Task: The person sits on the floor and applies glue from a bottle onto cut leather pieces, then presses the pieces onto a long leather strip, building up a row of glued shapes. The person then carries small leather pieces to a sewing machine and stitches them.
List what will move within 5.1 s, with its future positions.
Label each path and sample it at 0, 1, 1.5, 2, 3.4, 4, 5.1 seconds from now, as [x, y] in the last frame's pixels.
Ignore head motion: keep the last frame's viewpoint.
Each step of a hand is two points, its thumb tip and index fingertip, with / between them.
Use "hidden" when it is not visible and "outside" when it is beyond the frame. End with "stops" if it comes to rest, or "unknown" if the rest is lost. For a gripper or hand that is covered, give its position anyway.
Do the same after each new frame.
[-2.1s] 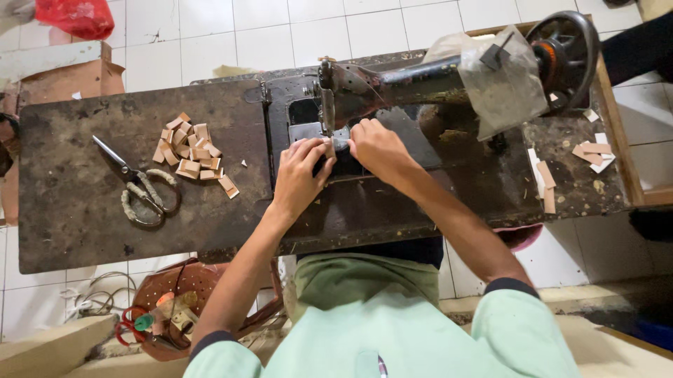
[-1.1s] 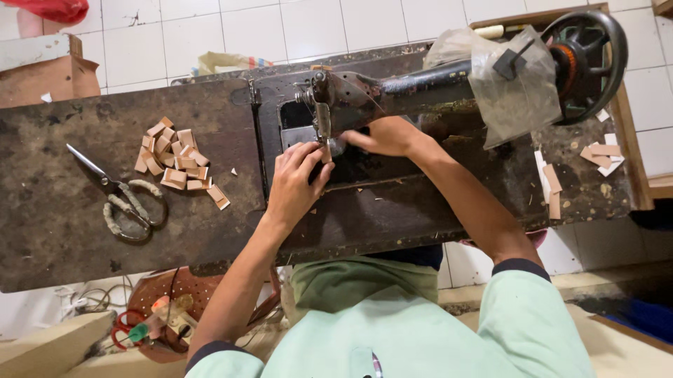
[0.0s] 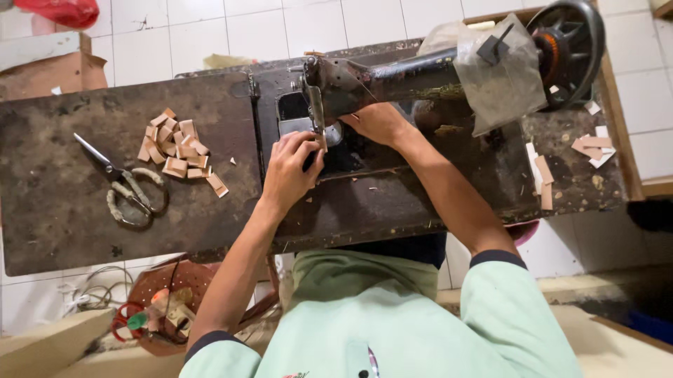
right hand: [343, 117]/[351, 117] [349, 123]/[341, 118] [352, 129]/[344, 122] [352, 129]/[352, 122] [359, 119]/[365, 117] [340, 113]/[336, 98] [352, 114]/[359, 122]

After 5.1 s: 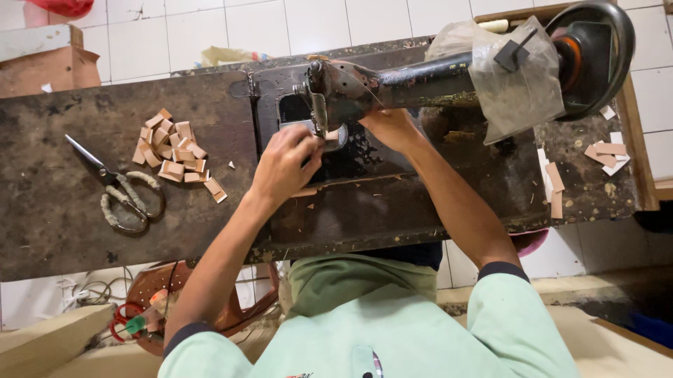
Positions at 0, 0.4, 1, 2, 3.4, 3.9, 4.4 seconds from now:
small tan leather loop: [329, 135] [329, 135] [327, 135] [318, 138] hidden [312, 132] [312, 132]
small tan leather loop: hidden hidden hidden hidden [311, 153] [323, 145] [323, 144]
left hand: [318, 154]/[316, 144] [317, 148]/[310, 130] [317, 145]/[309, 132] [318, 141]/[303, 124] [303, 166]/[308, 157] [329, 160]/[324, 151] [328, 159]/[324, 152]
right hand: [356, 113]/[363, 122] [348, 111]/[348, 109] [348, 108]/[354, 118] [456, 139]/[452, 142] [355, 153]/[355, 137] [352, 102]/[358, 102] [349, 114]/[350, 115]

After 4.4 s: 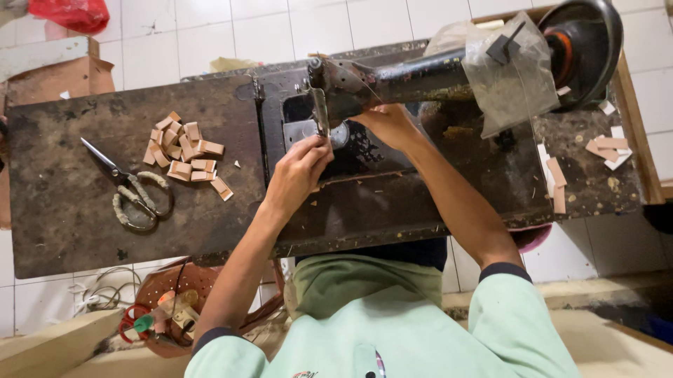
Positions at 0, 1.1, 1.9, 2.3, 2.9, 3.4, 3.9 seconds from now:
left hand: [330, 158]/[327, 150] [322, 151]/[319, 145] [323, 148]/[319, 142] [325, 154]/[324, 140] [324, 156]/[324, 141] [321, 145]/[310, 129] [321, 145]/[309, 133]
right hand: [351, 116]/[352, 116] [345, 123]/[347, 128] [349, 124]/[345, 122] [340, 111]/[344, 56] [349, 120]/[358, 132] [349, 119]/[353, 126] [346, 118]/[343, 118]

